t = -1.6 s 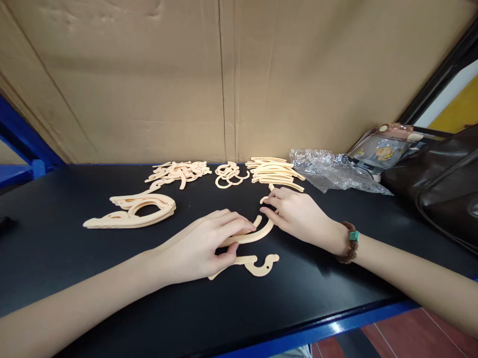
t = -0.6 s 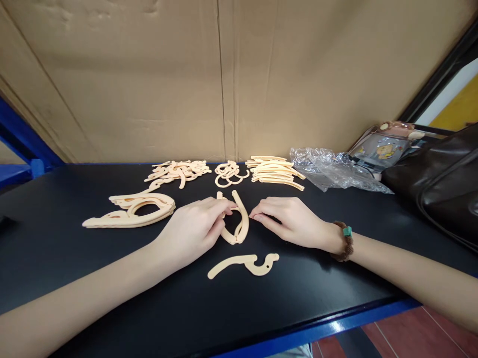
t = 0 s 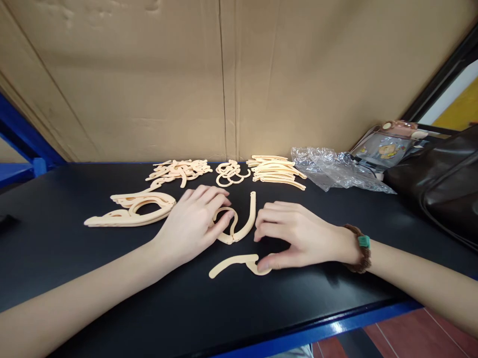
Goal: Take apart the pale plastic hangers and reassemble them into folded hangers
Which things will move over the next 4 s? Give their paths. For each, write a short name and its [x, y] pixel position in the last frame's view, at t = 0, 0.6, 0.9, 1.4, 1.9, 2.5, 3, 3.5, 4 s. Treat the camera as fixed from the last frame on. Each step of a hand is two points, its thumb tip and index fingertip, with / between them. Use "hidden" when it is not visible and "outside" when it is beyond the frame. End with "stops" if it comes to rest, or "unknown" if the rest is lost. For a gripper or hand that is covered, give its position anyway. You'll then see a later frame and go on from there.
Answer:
pale plastic folding hanger: [233, 227] [217, 259] [176, 289] [160, 243] [162, 243] [165, 239] [165, 240] [168, 245] [169, 247]
pale notched hanger end piece: [247, 261] [265, 217] [262, 219] [257, 216] [269, 227] [268, 223] [268, 229] [273, 231] [274, 235]
left hand: [233, 214]/[230, 209] [244, 233]/[235, 236] [246, 249]/[234, 241] [248, 250]/[242, 250] [247, 252]/[232, 257] [244, 233]/[228, 242] [245, 236]/[228, 244] [247, 242]/[230, 250] [250, 241]/[234, 250]
right hand: [257, 270]/[258, 244] [273, 214]/[269, 218] [264, 220]/[264, 220] [266, 220]/[260, 220] [270, 214]/[257, 217] [254, 238]/[254, 221] [259, 249]/[252, 233] [262, 261]/[263, 243] [261, 253]/[271, 248]

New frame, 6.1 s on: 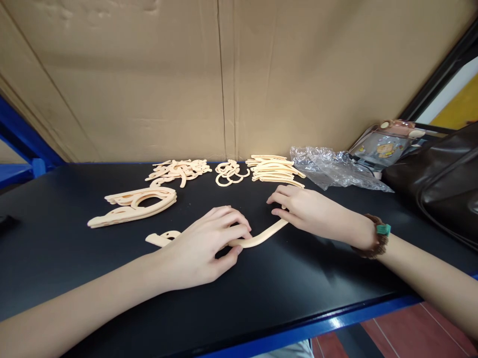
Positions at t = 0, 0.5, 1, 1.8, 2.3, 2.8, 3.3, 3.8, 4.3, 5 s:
pale plastic folding hanger: [245, 242] [243, 239] [242, 231] [242, 236] [261, 230] [257, 232] [250, 242] [181, 182] [140, 199] [141, 200]
pale notched hanger end piece: [290, 206] [300, 218] [279, 219] [277, 227] hidden hidden hidden hidden hidden hidden
left hand: [237, 244]/[250, 249] [244, 243]/[249, 246] [241, 230]/[244, 236] [243, 237]/[253, 235] [225, 233]/[254, 236] [245, 245]/[259, 224] [250, 264]/[253, 219] [192, 189]/[187, 170] [155, 200]/[153, 182] [147, 205]/[151, 184]
right hand: [275, 209]/[271, 208] [290, 203]/[303, 207] [272, 217]/[266, 222] [279, 238]/[269, 229] [286, 205]/[279, 215] [266, 215]/[255, 215] [269, 217]/[251, 203] [268, 222]/[255, 214] stops

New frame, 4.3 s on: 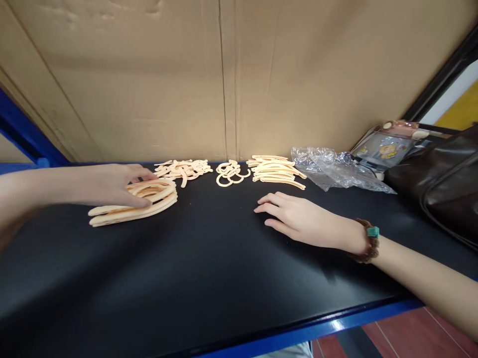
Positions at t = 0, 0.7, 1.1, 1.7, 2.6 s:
left hand: [156, 200]/[155, 182] [149, 204]/[153, 184] [147, 211]/[156, 185] unknown

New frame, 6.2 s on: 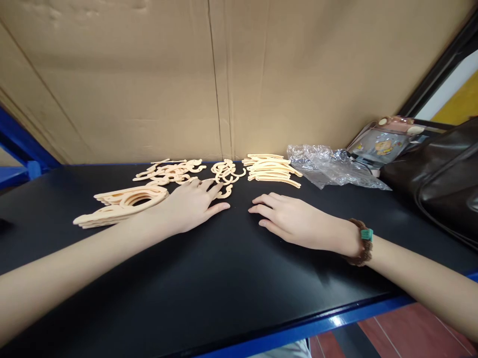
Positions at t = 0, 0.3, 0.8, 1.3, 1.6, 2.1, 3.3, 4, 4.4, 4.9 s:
pale notched hanger end piece: [223, 195] [226, 196] [253, 244] [250, 239] [254, 256] stops
pale notched hanger end piece: hidden hidden hidden [235, 230] [236, 242] [225, 251] stops
pale plastic hanger hook: [223, 182] [221, 183] [254, 225] [246, 220] [258, 233] [256, 238] [256, 238] [258, 223] [249, 222] [246, 211]
pale curved hanger arm: hidden hidden hidden [269, 180] [250, 199] [238, 198] [206, 196] [205, 182] [214, 211] [213, 212]
pale curved hanger arm: hidden [278, 179] [270, 179] [275, 184] [262, 205] [252, 205] [264, 192] stops
left hand: [227, 205]/[221, 187] [236, 211]/[225, 191] [244, 243]/[253, 231] [239, 233]/[239, 229] [245, 250]/[250, 240] [217, 206]/[224, 202] [184, 196]/[201, 195] [209, 187]/[215, 174] [234, 225]/[245, 211] [236, 223]/[230, 224]
right hand: [262, 223]/[252, 216] [262, 223]/[252, 216] [275, 183]/[270, 183] [276, 183]/[281, 188] [262, 205]/[262, 201] [266, 214]/[260, 194] [266, 201]/[268, 198] [260, 211]/[252, 207] [251, 229]/[248, 227] [251, 219]/[250, 222]

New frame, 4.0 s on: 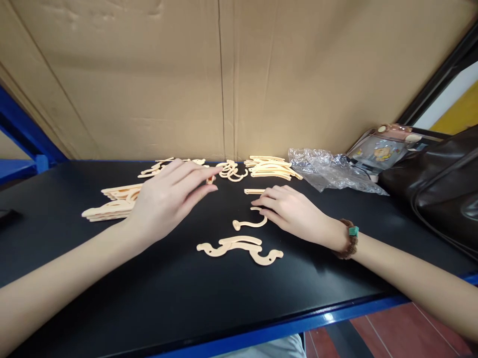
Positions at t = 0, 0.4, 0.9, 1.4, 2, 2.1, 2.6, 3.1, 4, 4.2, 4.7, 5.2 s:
pale plastic hanger hook: [258, 222] [250, 221] [247, 210] [250, 205] [244, 219] [244, 219] [243, 217] [244, 218] [235, 194] [233, 191] [227, 183] [229, 183]
pale curved hanger arm: [210, 180] [217, 208] [216, 209] [212, 218] [214, 225] [214, 226] [212, 225] [215, 229] [195, 241] [196, 240] [196, 234] [196, 233]
left hand: [214, 184]/[220, 172] [236, 223]/[247, 209] [238, 221]/[231, 221] [230, 225]/[222, 227] [243, 232]/[226, 231] [245, 235]/[227, 232] [245, 230]/[226, 230] [252, 245]/[228, 232] [237, 215]/[234, 224] [236, 212]/[236, 219] [233, 207]/[233, 203] [234, 205]/[235, 204]
right hand: [261, 210]/[253, 206] [252, 227]/[249, 225] [252, 217]/[251, 220] [258, 206]/[251, 208] [251, 226]/[240, 225] [251, 227]/[240, 226] [249, 229]/[236, 229] [250, 231]/[240, 234] [270, 191]/[264, 185] [270, 194]/[267, 194] [268, 193]/[260, 200] [261, 195]/[256, 189]

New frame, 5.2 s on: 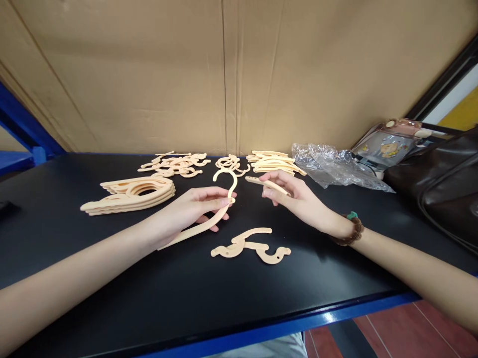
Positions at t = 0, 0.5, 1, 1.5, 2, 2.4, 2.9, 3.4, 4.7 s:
pale plastic hanger hook: [232, 178] [239, 181] [239, 183] [241, 187] [244, 191] [241, 191] [245, 194] [244, 189] [249, 196]
pale curved hanger arm: [198, 229] [202, 231] [201, 231] [201, 232] [201, 238] stops
pale curved hanger arm: [274, 186] [273, 204] [267, 200] [265, 213] stops
left hand: [237, 201]/[238, 199] [241, 206]/[243, 205] [240, 205]/[243, 208] [239, 208]/[245, 200] [242, 217]/[249, 209] [243, 221]/[244, 218] [242, 215]/[246, 215] [240, 215]/[247, 213] [241, 226]/[249, 224]
right hand: [265, 190]/[260, 184] [266, 203]/[251, 195] [260, 210]/[243, 203] [252, 222]/[257, 219] [252, 228]/[254, 223] [251, 229]/[252, 225] [250, 226]/[252, 225] [250, 223]/[252, 222] [248, 226]/[251, 225]

